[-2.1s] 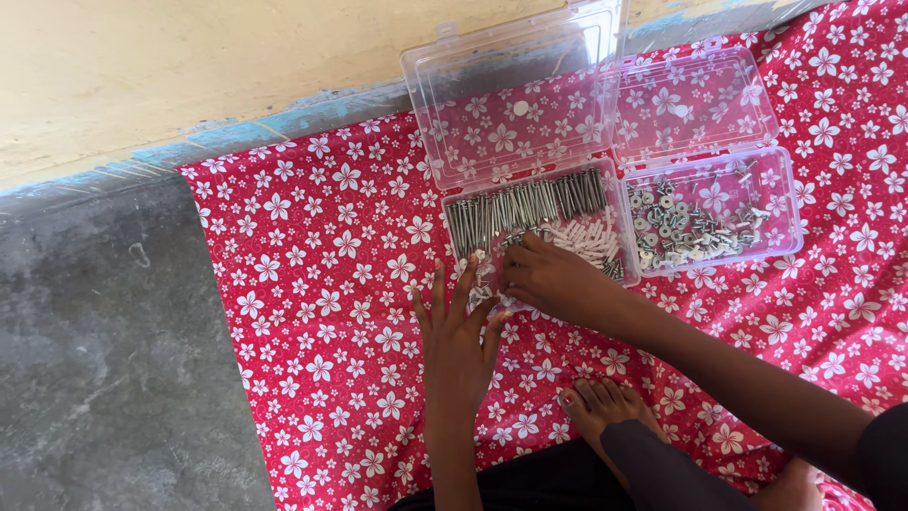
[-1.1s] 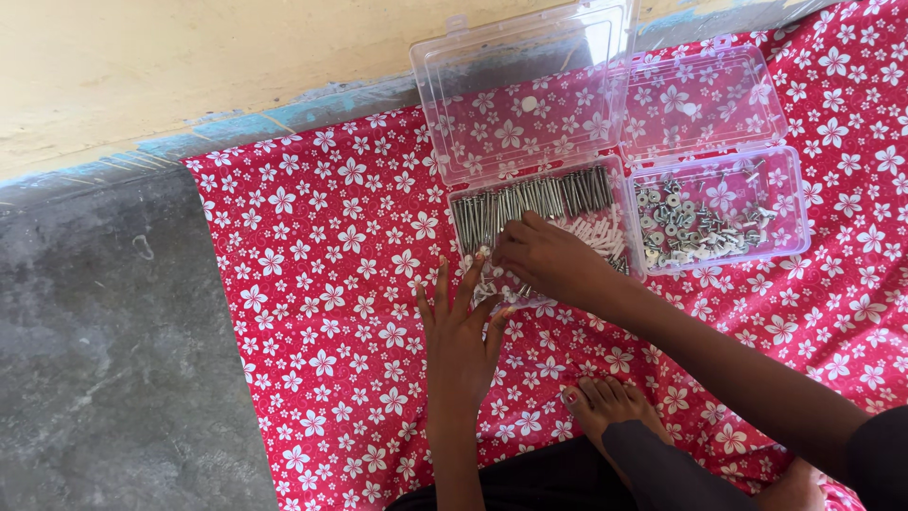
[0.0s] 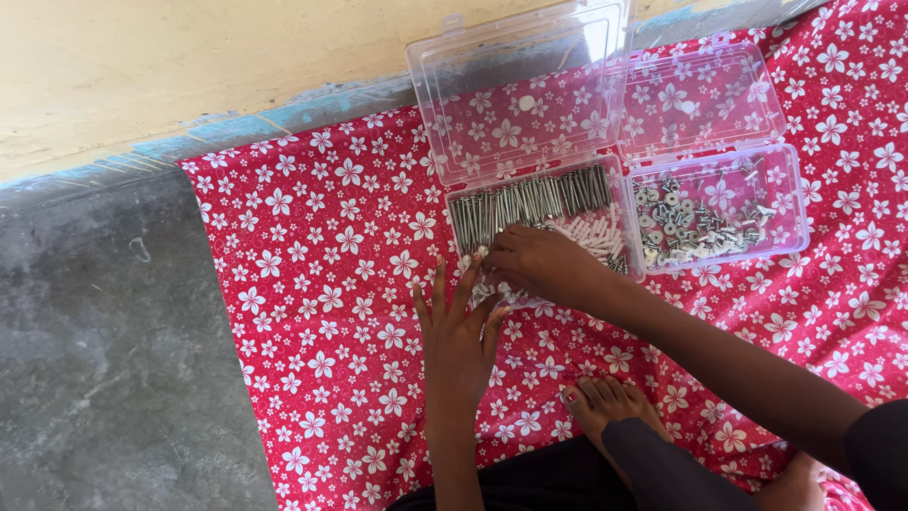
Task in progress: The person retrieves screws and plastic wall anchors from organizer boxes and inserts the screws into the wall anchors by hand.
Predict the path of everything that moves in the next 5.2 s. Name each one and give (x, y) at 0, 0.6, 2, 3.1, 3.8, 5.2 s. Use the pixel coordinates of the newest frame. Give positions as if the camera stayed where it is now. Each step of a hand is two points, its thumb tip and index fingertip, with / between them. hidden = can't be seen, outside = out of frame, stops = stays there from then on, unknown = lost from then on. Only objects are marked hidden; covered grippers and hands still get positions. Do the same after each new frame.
left hand: (505, 310)/(496, 297) (476, 295)/(471, 289) (472, 289)/(459, 268) (473, 287)/(457, 266) (466, 291)/(459, 277) (499, 297)/(474, 271)
right hand: (498, 281)/(493, 266) (485, 282)/(488, 271) (491, 283)/(492, 274) (486, 280)/(485, 265) (524, 278)/(519, 263) (485, 269)/(490, 259)

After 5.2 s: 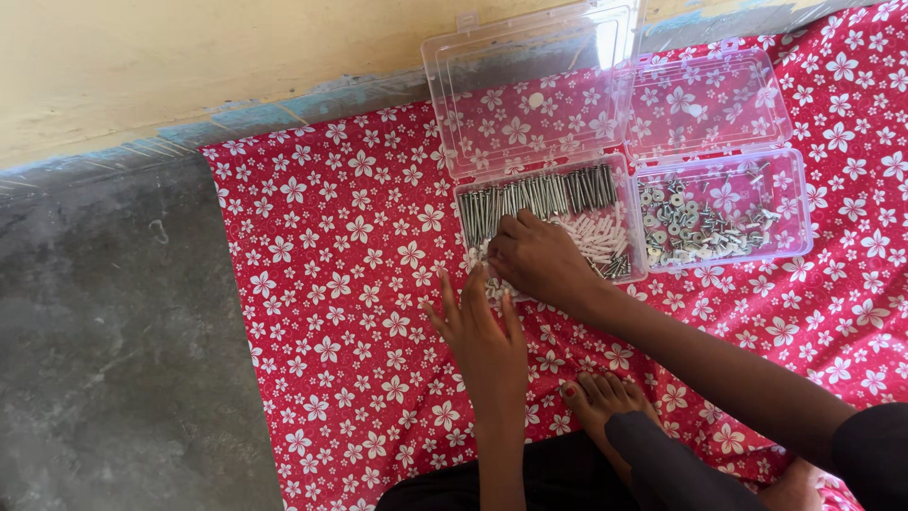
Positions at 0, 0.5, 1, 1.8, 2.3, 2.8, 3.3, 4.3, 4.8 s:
small white plastic wall anchor: hidden hidden hidden hidden hidden hidden (485, 262) (485, 242) (487, 250)
left hand: (507, 294)/(482, 267) (514, 287)/(479, 260) (511, 285)/(476, 261) (469, 294)/(458, 268) (470, 290)/(463, 271) (471, 289)/(464, 271) (470, 279)/(466, 259) (482, 246)/(483, 254) (483, 252)/(478, 250)
right hand: (492, 266)/(498, 256) (493, 261)/(494, 247) (489, 263)/(491, 251) (492, 259)/(485, 248) (491, 290)/(486, 279) (475, 288)/(483, 275) (491, 271)/(495, 258) (500, 249)/(493, 243) (497, 258)/(497, 246)

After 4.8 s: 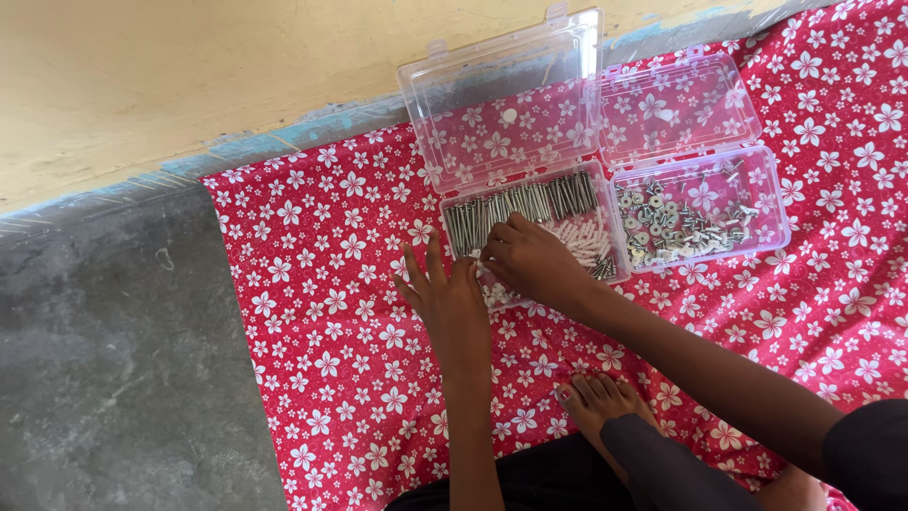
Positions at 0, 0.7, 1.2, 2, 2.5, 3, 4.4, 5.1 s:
left hand: (471, 265)/(468, 263) (461, 278)/(460, 271) (464, 288)/(454, 278) (472, 277)/(472, 267) (474, 279)/(468, 267) (477, 278)/(472, 261) (479, 278)/(467, 259) (471, 285)/(465, 268)
right hand: (487, 270)/(486, 258) (485, 276)/(485, 262) (480, 303)/(485, 291) (486, 280)/(482, 265) (488, 276)/(483, 264) (490, 272)/(485, 262) (486, 274)/(491, 259) (484, 273)/(482, 262)

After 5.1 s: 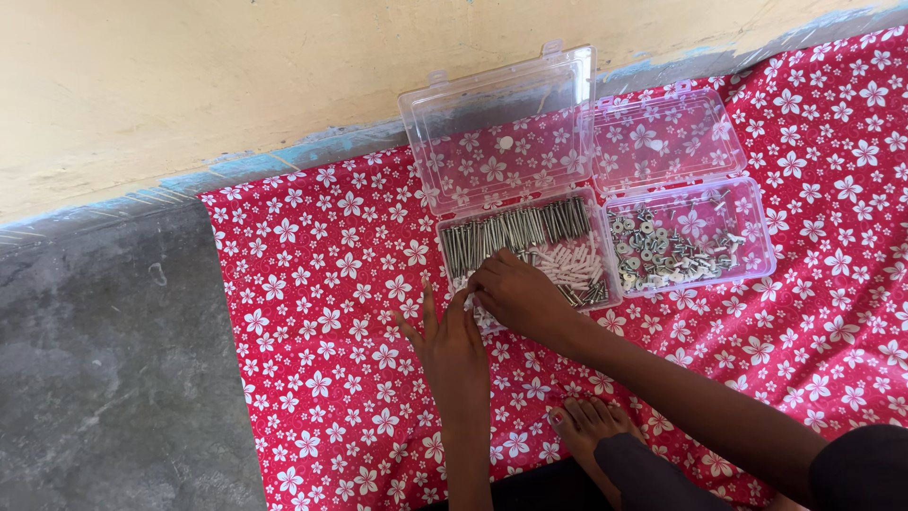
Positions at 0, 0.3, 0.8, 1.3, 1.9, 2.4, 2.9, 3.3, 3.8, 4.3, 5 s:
left hand: (467, 310)/(461, 294) (465, 315)/(460, 297) (465, 316)/(466, 294) (466, 316)/(467, 295) (466, 317)/(468, 295) (464, 320)/(465, 295) (464, 321)/(467, 295) (470, 308)/(460, 283) (448, 323)/(453, 287) (451, 316)/(453, 292) (471, 310)/(465, 297)
right hand: (479, 299)/(477, 288) (480, 295)/(479, 286) (480, 296)/(478, 286) (481, 297)/(476, 288) (482, 302)/(480, 291) (484, 291)/(483, 286) (483, 294)/(481, 288) (488, 288)/(486, 272) (480, 296)/(480, 278) (478, 323)/(477, 317) (483, 300)/(478, 290)

